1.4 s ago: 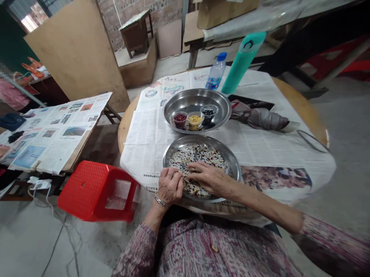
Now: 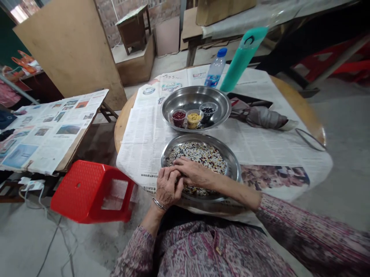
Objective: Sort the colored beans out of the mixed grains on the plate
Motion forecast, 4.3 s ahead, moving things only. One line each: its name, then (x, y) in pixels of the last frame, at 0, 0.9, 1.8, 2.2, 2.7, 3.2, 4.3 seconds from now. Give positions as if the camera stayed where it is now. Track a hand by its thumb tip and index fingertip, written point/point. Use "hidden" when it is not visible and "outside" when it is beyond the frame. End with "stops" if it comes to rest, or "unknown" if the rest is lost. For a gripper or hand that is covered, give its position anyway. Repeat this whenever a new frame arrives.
right hand: (179, 176)/(172, 174) (189, 162)/(188, 153) (195, 153)/(189, 151) (188, 169)/(184, 171) (188, 176)/(184, 179) (178, 170)/(174, 167) (178, 157)/(176, 156)

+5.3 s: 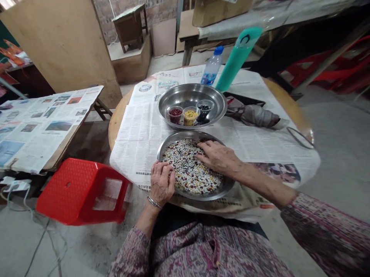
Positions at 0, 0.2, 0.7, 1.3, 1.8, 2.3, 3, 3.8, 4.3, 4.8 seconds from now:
left hand: (173, 172)/(175, 171) (173, 173)/(177, 174) (174, 173)/(176, 176) (174, 173)/(176, 175) (189, 154)/(183, 143) (201, 173)/(200, 172) (197, 166)/(196, 161) (189, 172)/(189, 174) (194, 158)/(199, 163) (188, 169)/(202, 166)
right hand: (198, 154)/(197, 148) (196, 160)/(192, 161) (201, 185)/(201, 191) (188, 170)/(183, 172) (215, 166)/(204, 162) (222, 164)/(212, 157) (223, 165)/(215, 163) stops

